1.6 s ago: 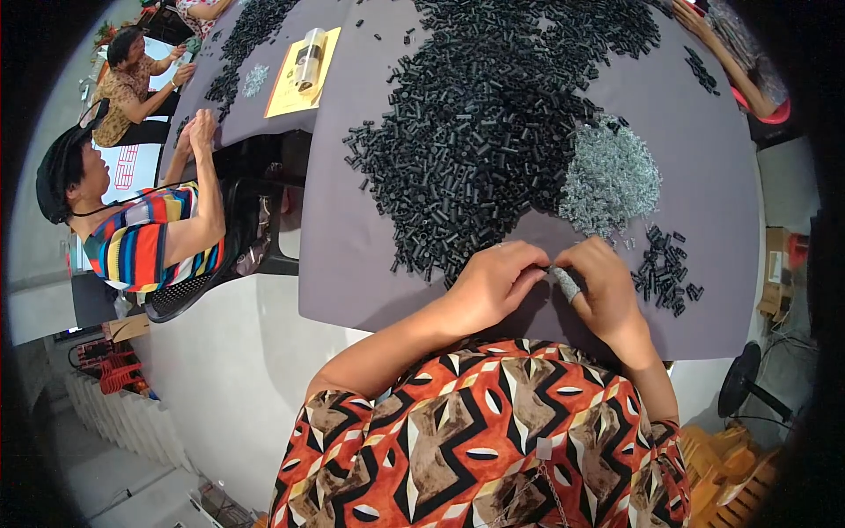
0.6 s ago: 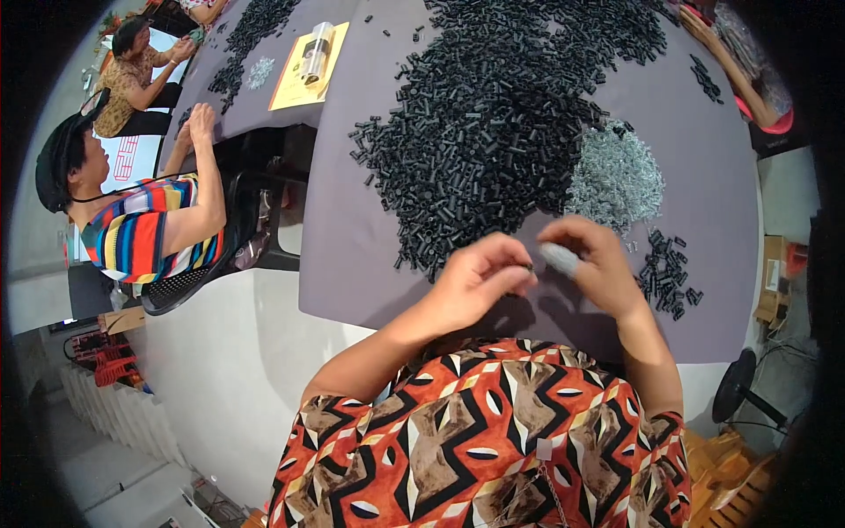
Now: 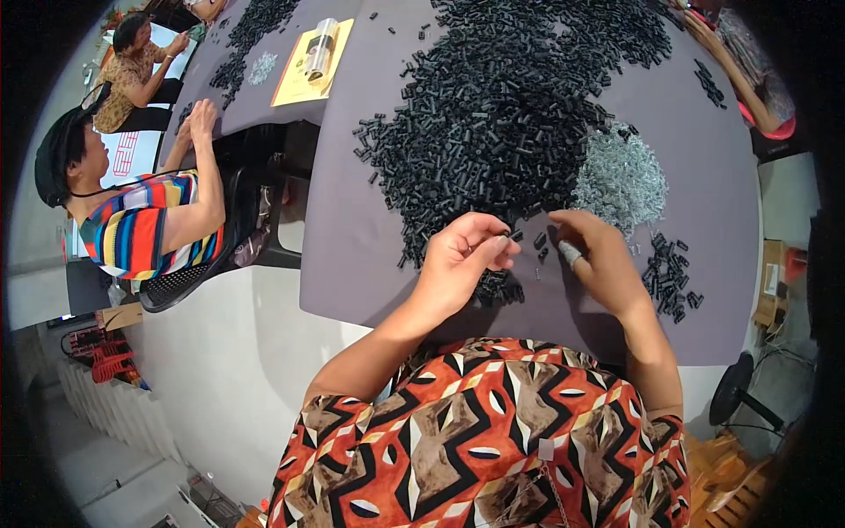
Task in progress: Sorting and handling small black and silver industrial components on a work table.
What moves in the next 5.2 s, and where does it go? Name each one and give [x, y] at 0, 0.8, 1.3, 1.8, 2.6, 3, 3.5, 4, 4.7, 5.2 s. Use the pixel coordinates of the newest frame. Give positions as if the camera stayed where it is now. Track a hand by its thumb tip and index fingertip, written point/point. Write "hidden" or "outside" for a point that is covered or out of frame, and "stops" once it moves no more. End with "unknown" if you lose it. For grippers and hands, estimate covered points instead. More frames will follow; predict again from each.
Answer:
small black plastic tube: [507, 234] [536, 260] [551, 263] [546, 268] [559, 253] [560, 264] [565, 270] hidden hidden hidden
left hand: [499, 237]/[506, 230] [530, 266]/[537, 257] [541, 271]/[547, 263] [537, 271]/[544, 267] [551, 256]/[555, 252] [550, 256]/[563, 265] [551, 262]/[561, 264] [531, 242]/[532, 231] [515, 244]/[517, 235] [506, 243]/[513, 231]
right hand: [568, 254]/[554, 228] [562, 268]/[555, 244] [561, 267]/[555, 253] [566, 276]/[557, 261] [552, 271]/[559, 230] [551, 279]/[554, 250] [574, 286]/[571, 251] [627, 285]/[630, 253] [550, 291]/[541, 273] [541, 289]/[535, 271]

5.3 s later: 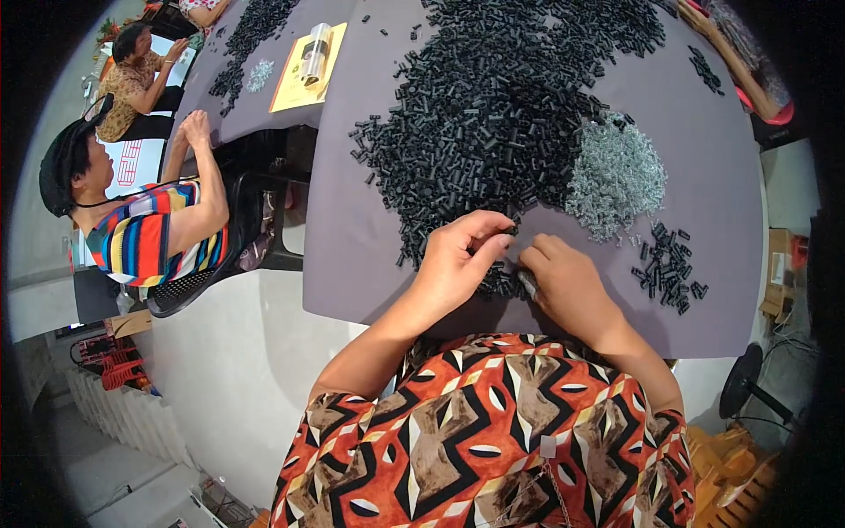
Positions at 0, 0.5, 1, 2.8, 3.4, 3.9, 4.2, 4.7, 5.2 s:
small black plastic tube: [511, 231] [538, 253] [515, 225] [544, 249] [552, 254] [556, 246] [560, 256] [554, 264] hidden
left hand: [502, 238]/[509, 226] [530, 262]/[532, 251] [507, 231]/[517, 224] [537, 258]/[541, 251] [549, 260]/[553, 258] [550, 253]/[554, 250] [545, 249]/[565, 263] [545, 256]/[560, 263] [532, 243]/[531, 224]
right hand: [538, 280]/[531, 265] [565, 268]/[553, 250] [542, 268]/[523, 220] [560, 256]/[559, 245] [563, 259]/[561, 250] [549, 270]/[554, 225] [551, 274]/[552, 239] [551, 276]/[549, 244] [637, 253]/[637, 215]

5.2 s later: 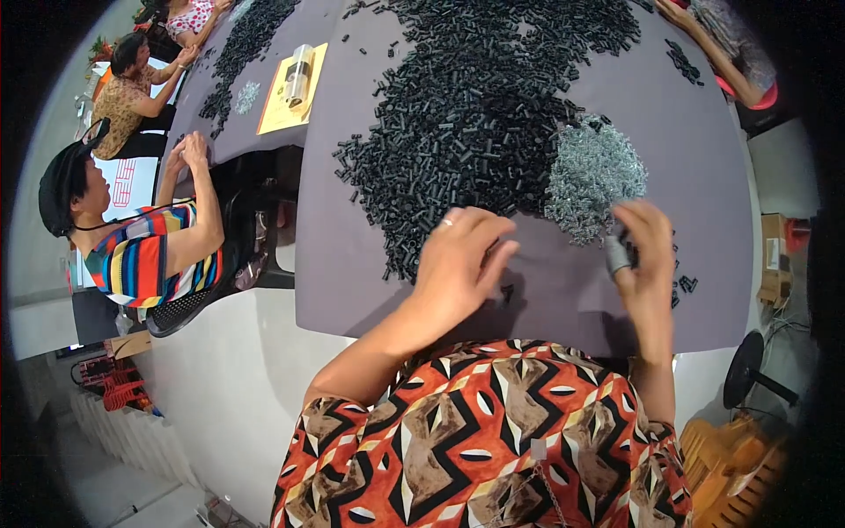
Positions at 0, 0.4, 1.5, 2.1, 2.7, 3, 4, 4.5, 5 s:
small black plastic tube: hidden hidden hidden [510, 259] [529, 269] [526, 281] [496, 261] [502, 258] [519, 261]
left hand: [514, 251]/[511, 232] [491, 246]/[493, 236] [501, 256]/[510, 240] [503, 263]/[512, 243] [525, 278]/[531, 251] [524, 292]/[538, 263] [491, 270]/[495, 253] [498, 268]/[505, 251] [514, 272]/[520, 262]
right hand: [622, 253]/[619, 215] [652, 274]/[651, 242] [598, 274]/[591, 250] [571, 279]/[570, 263] [546, 279]/[548, 266] [548, 289]/[545, 276] [527, 264]/[519, 245] [529, 264]/[528, 253] [534, 263]/[531, 251]

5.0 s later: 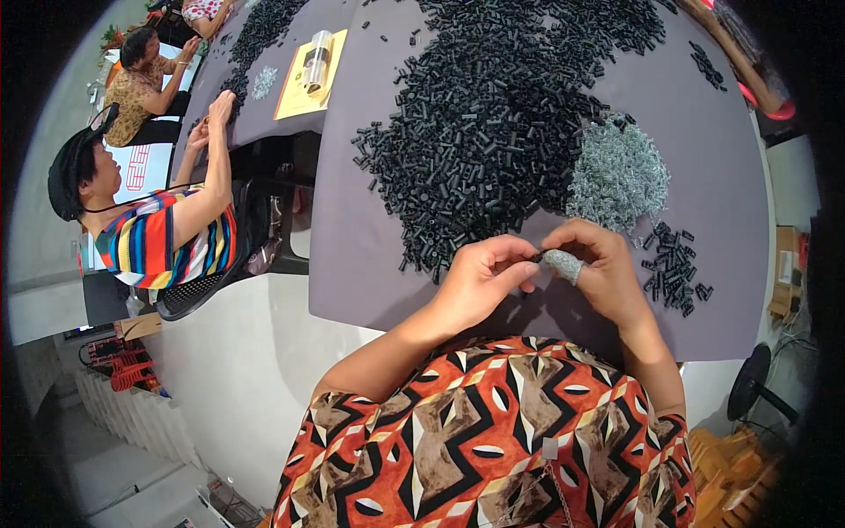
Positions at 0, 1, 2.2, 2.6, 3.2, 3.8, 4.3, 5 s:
small black plastic tube: [536, 257] [548, 258] [562, 275] hidden hidden hidden hidden hidden
left hand: [531, 269]/[537, 258] [541, 261]/[549, 258] [546, 266]/[558, 270] [495, 241]/[493, 231] [492, 238]/[495, 228] [513, 244]/[514, 232] [502, 238]/[511, 224] [509, 251]/[521, 239]
right hand: [552, 261]/[549, 248] [563, 266]/[551, 247] [560, 286]/[558, 253] [677, 260]/[679, 222] [557, 283]/[549, 270] [586, 277]/[574, 253] [559, 246]/[550, 226] [601, 260]/[588, 231]

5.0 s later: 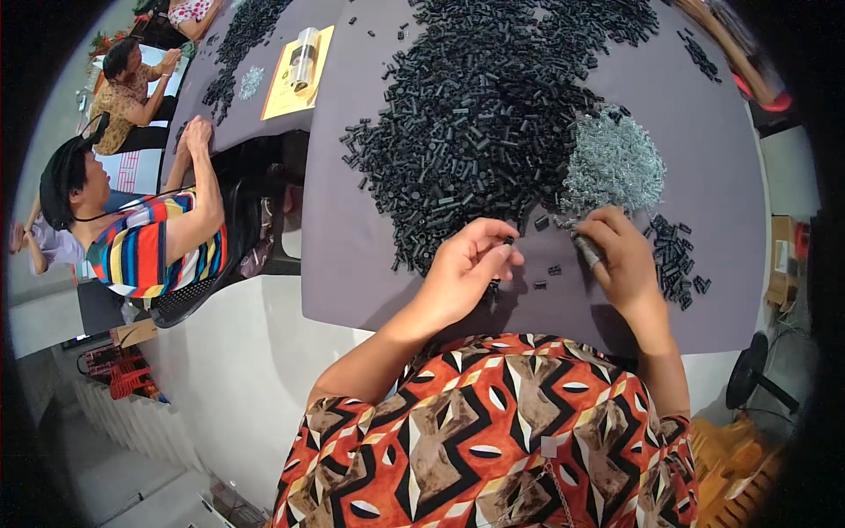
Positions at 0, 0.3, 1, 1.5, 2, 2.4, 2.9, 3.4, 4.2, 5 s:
small black plastic tube: [508, 240] [514, 241] [529, 249] [537, 252] [543, 289] [532, 261] [532, 259] [538, 261] [543, 274] [515, 250]
left hand: [505, 248]/[517, 235] [506, 244]/[524, 243] [520, 248]/[536, 242] [527, 249]/[539, 245] [537, 292]/[546, 290] [529, 269]/[535, 271] [529, 267]/[534, 267] [533, 270]/[536, 268] [535, 285]/[536, 274] [512, 259]/[514, 249]
right hand: [599, 255]/[586, 226] [572, 234]/[563, 215] [596, 262]/[585, 238] [574, 264]/[574, 241] [564, 298]/[556, 283] [638, 245]/[635, 225] [613, 273]/[610, 249] [594, 267]/[591, 248] [567, 290]/[560, 269] [568, 284]/[563, 267]

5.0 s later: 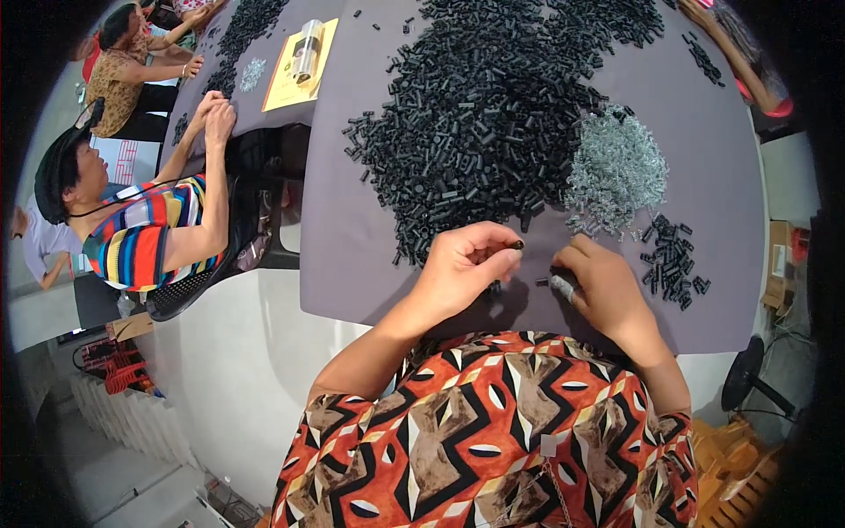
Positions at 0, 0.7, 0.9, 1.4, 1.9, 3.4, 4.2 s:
small black plastic tube: [518, 246] [521, 251] [534, 262] [545, 275] [547, 268] [562, 272] hidden
left hand: [514, 254]/[517, 245] [518, 262]/[520, 252] [528, 269]/[529, 261] [538, 274]/[541, 282] [541, 274]/[545, 270] [551, 271]/[552, 276] [560, 270]/[566, 274]
right hand: [569, 281]/[565, 263] [555, 288]/[554, 273] [563, 277]/[556, 259] [570, 287]/[552, 267] [570, 285]/[549, 253] stops

